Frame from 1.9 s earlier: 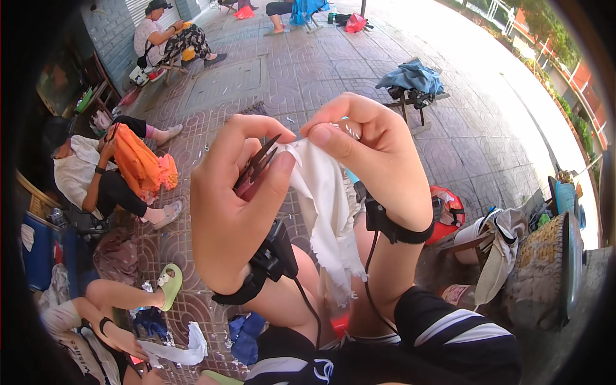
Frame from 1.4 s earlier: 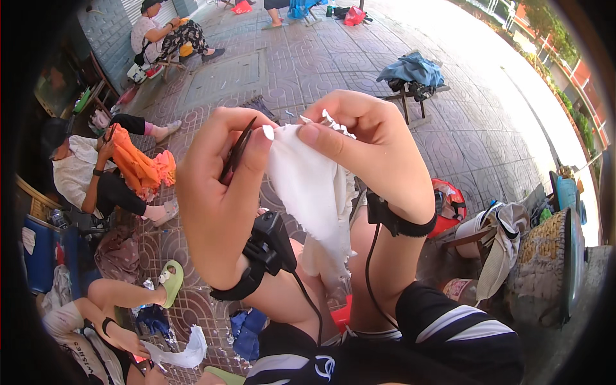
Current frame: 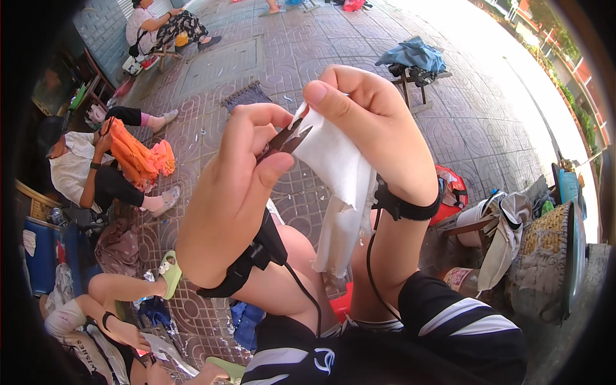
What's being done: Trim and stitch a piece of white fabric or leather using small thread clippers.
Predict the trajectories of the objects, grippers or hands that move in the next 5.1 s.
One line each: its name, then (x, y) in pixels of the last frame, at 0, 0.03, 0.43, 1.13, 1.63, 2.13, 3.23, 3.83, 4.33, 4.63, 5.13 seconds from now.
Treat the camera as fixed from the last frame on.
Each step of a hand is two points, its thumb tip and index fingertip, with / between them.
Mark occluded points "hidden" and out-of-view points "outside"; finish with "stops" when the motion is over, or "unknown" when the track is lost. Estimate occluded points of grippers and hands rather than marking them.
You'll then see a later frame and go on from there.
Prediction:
white fabric piece: (342, 173) (342, 173) (341, 180) (337, 176) (336, 169) (336, 170) (334, 157) (337, 158) (335, 162) (329, 164) (323, 168)
small thread clippers: (281, 143) (281, 145) (280, 152) (279, 144) (273, 134) (274, 129) (264, 121) (275, 138) (271, 135) (270, 133) (260, 139)
left hand: (284, 151)/(279, 118) (284, 152)/(279, 120) (280, 161)/(282, 131) (278, 152)/(278, 129) (273, 140)/(274, 116) (274, 135)/(277, 111) (269, 124)/(270, 91) (280, 141)/(278, 104) (272, 148)/(268, 102) (274, 148)/(274, 103) (263, 148)/(260, 114)
right hand: (304, 89)/(314, 118) (304, 89)/(314, 117) (298, 113)/(315, 130) (299, 106)/(312, 124) (299, 87)/(306, 109) (314, 66)/(308, 102) (324, 56)/(307, 97) (329, 56)/(299, 94) (326, 63)/(302, 103) (313, 68)/(312, 104) (298, 80)/(301, 113)

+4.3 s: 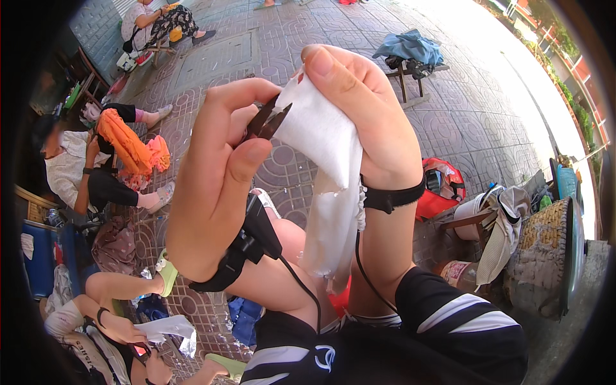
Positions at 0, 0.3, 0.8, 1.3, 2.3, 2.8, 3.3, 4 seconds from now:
white fabric piece: (332, 152) (325, 155) (318, 158) (317, 157) (320, 159) (322, 155) (325, 159) (314, 164)
small thread clippers: (264, 124) (262, 122) (252, 129) (253, 115) (258, 114) (263, 115) (262, 122) (255, 115)
left hand: (264, 137)/(261, 90) (266, 137)/(266, 91) (253, 137)/(252, 103) (255, 128)/(258, 93) (256, 121)/(261, 107) (262, 123)/(268, 96) (272, 127)/(270, 95) (252, 121)/(259, 90)
right hand: (322, 47)/(297, 90) (308, 52)/(307, 91) (291, 65)/(295, 101) stops

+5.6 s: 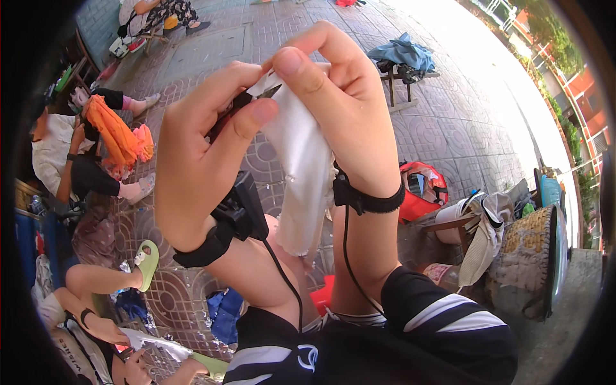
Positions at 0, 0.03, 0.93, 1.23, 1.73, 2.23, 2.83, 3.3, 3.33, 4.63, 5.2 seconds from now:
white fabric piece: (303, 154) (302, 155) (294, 143) (291, 141) (291, 144) (309, 146) (303, 149) (300, 159) (301, 159) (324, 152) (327, 156)
small thread clippers: (237, 106) (236, 107) (235, 101) (232, 99) (245, 100) (239, 100) (218, 85) (208, 89) (212, 93) (250, 115) (256, 116)
left hand: (273, 103)/(261, 79) (272, 102)/(261, 79) (264, 97)/(255, 78) (262, 92)/(253, 76) (265, 98)/(264, 87) (273, 95)/(262, 82) (264, 83)/(255, 72) (247, 85)/(239, 76) (250, 87)/(242, 76) (273, 108)/(262, 100) (281, 115)/(261, 105)
right hand: (276, 57)/(280, 66) (275, 57)/(280, 65) (274, 61)/(287, 70) (272, 61)/(285, 70) (275, 59)/(288, 69) (299, 41)/(305, 61) (284, 53)/(285, 77) (274, 86)/(275, 90) (276, 84)/(277, 87) (291, 88)/(291, 84) (296, 97)/(293, 91)

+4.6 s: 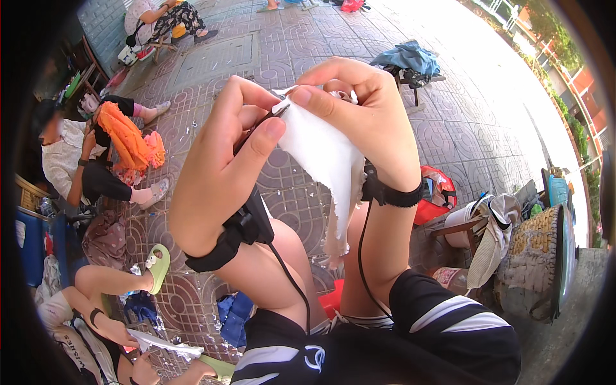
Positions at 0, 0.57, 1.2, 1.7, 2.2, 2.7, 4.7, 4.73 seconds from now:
white fabric piece: (329, 157) (332, 160) (325, 164) (325, 165) (328, 162) (328, 166) (304, 164) (303, 163)
small thread clippers: (260, 123) (265, 124) (261, 125) (259, 125) (264, 120) (264, 119) (248, 115) (248, 114)
left hand: (281, 116)/(271, 109) (289, 122)/(271, 113) (286, 124)/(267, 114) (284, 122)/(270, 114) (280, 118)/(265, 117) (283, 118)/(270, 116) (280, 104)/(271, 105) (279, 103)/(270, 104)
right hand: (298, 97)/(298, 93) (302, 106)/(299, 100) (297, 108)/(295, 104) (297, 106)/(300, 105) (299, 104)/(304, 107) (296, 104)/(299, 108) (293, 86)/(295, 98) (294, 86)/(295, 98)

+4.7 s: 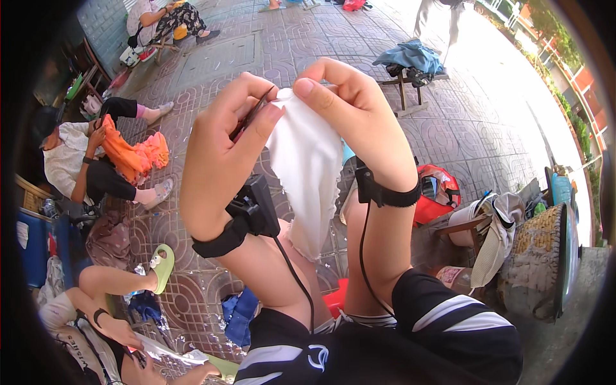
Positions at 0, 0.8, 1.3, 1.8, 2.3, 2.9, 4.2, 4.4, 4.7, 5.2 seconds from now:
white fabric piece: (307, 164) (297, 165) (303, 162) (309, 168) (312, 170) (311, 173) (314, 173) (312, 172) (318, 175) (318, 173)
small thread clippers: (251, 116) (261, 118) (273, 98) (283, 125) (291, 130) (293, 131) (293, 127) (291, 123) (293, 125) (276, 130)
left hand: (282, 104)/(273, 105) (284, 108)/(278, 107) (275, 103)/(269, 106) (293, 128)/(281, 126) (298, 132)/(285, 131) (300, 136)/(285, 136) (303, 130)/(289, 132) (300, 129)/(288, 130) (299, 131)/(289, 130) (304, 133)/(295, 120)
right hand: (297, 86)/(298, 99) (300, 96)/(297, 91) (305, 91)/(302, 85) (308, 109)/(304, 104) (312, 116)/(306, 112) (309, 117)/(300, 114) (304, 114)/(297, 112) (304, 113)/(297, 111) (305, 111)/(299, 109) (311, 106)/(308, 104)

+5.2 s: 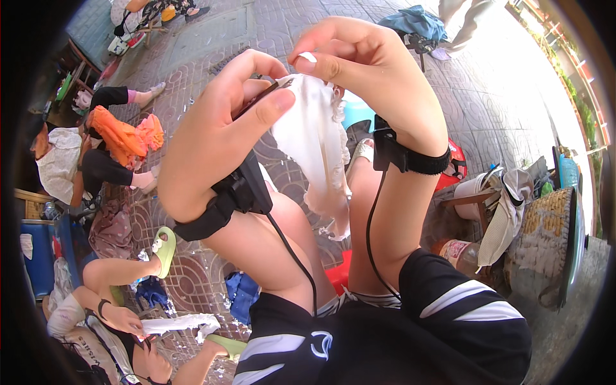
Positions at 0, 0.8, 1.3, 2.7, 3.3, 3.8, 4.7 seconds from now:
white fabric piece: (313, 142) (295, 146) (334, 127) (358, 141) (358, 150) (355, 148) (355, 139)
small thread clippers: (262, 95) (241, 78) (253, 68) (292, 108) stops
left hand: (295, 96)/(285, 83) (270, 70)/(260, 70) (279, 66)/(265, 51) (316, 122)/(311, 101) (315, 124)/(311, 105) (311, 127)/(307, 108) (313, 123)/(308, 101)
right hand: (302, 66)/(298, 64) (277, 86)/(275, 79) (302, 68)/(304, 68) (332, 104)/(330, 93) (334, 105)/(332, 97) (332, 105)/(329, 98) (332, 98)/(329, 93)

